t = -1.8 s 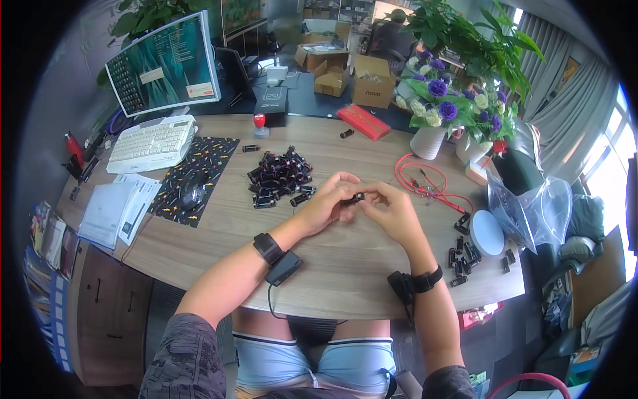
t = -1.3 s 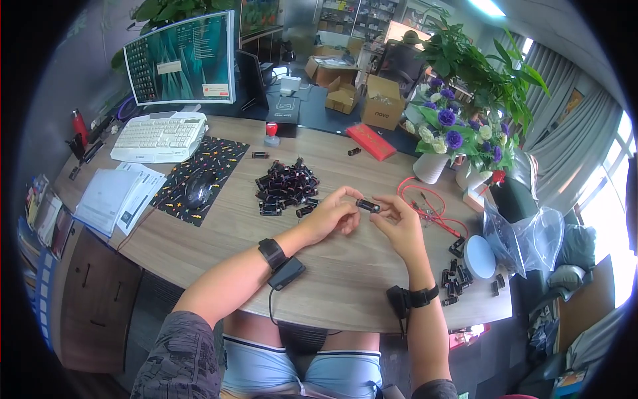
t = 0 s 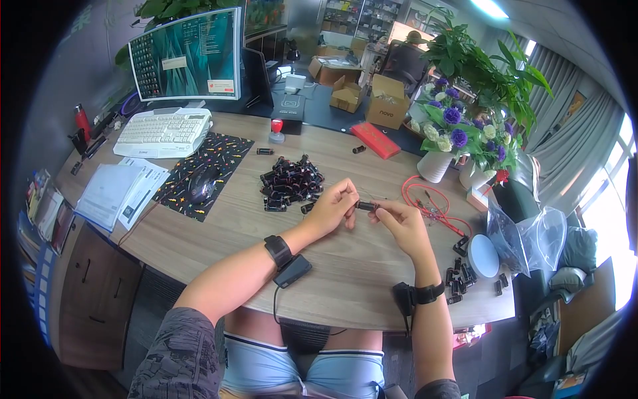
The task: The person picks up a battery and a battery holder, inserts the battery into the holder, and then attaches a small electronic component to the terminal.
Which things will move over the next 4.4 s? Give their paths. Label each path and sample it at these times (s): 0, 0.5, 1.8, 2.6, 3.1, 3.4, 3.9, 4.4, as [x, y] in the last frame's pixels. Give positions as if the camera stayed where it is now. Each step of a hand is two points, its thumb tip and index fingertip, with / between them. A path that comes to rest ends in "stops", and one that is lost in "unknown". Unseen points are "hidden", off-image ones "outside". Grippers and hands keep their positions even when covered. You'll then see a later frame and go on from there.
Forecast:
black cylindrical battery holder: [365, 206] [365, 207] [370, 206] hidden hidden [344, 195] [336, 180] [336, 180]
black cylindrical battery holder: [460, 250] [460, 250] [460, 250] [460, 250] [449, 236] [441, 226] [426, 207] [388, 196]
left hand: [358, 194]/[355, 201] [359, 196]/[355, 203] [367, 207]/[364, 205] [307, 147]/[302, 144] [354, 198]/[350, 199] [345, 192]/[340, 192] [354, 216]/[361, 207] [342, 207]/[345, 199]
right hand: [379, 212]/[373, 203] [377, 213]/[372, 203] [378, 217]/[376, 201] [409, 205]/[415, 198] [456, 253]/[459, 251] [456, 250]/[461, 243] [427, 198]/[429, 200] [390, 191]/[388, 192]

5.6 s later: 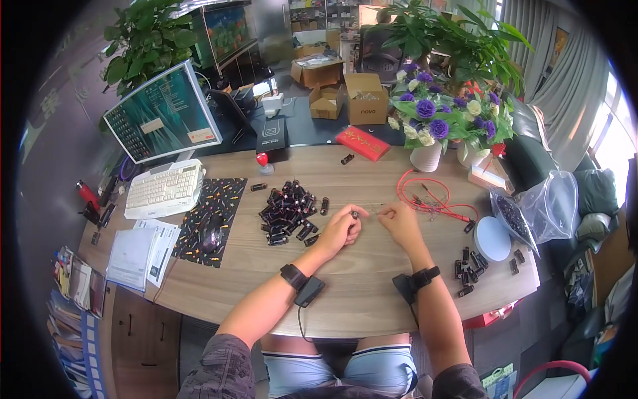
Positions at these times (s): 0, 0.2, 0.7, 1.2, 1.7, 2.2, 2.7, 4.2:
black cylindrical battery holder: [354, 215] [351, 213] [344, 213] [335, 213] [343, 215] [345, 214] stops
small electronic component with wire leads: [379, 212] [381, 206] [366, 211] [368, 205] [364, 213] stops
left hand: [355, 219]/[366, 214] [354, 217]/[361, 214] [356, 209]/[362, 211] [338, 202]/[356, 208] [360, 215]/[357, 212] [361, 218]/[358, 214] [362, 217]/[359, 212] [366, 225]/[363, 214]
right hand: [381, 218]/[384, 214] [383, 211]/[385, 212] [375, 210]/[371, 212] [378, 207]/[373, 209] [370, 212]/[365, 216] [366, 217]/[362, 219] [372, 216]/[367, 215] [371, 213]/[367, 217]

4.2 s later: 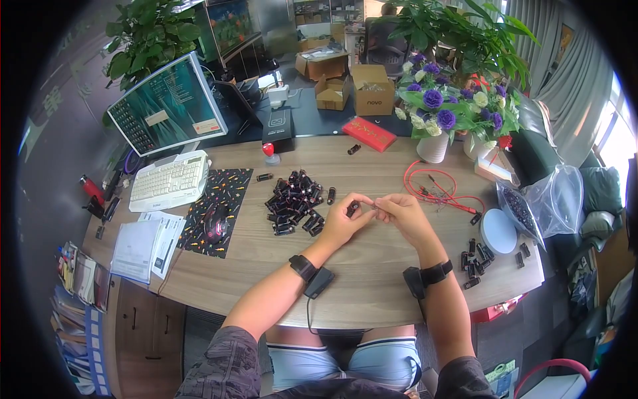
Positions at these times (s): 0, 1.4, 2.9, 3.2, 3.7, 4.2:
left hand: [373, 214]/[370, 203] [371, 209]/[367, 202] [370, 210]/[367, 199] [360, 209]/[361, 202] [363, 205]/[363, 202] [368, 208]/[367, 200]

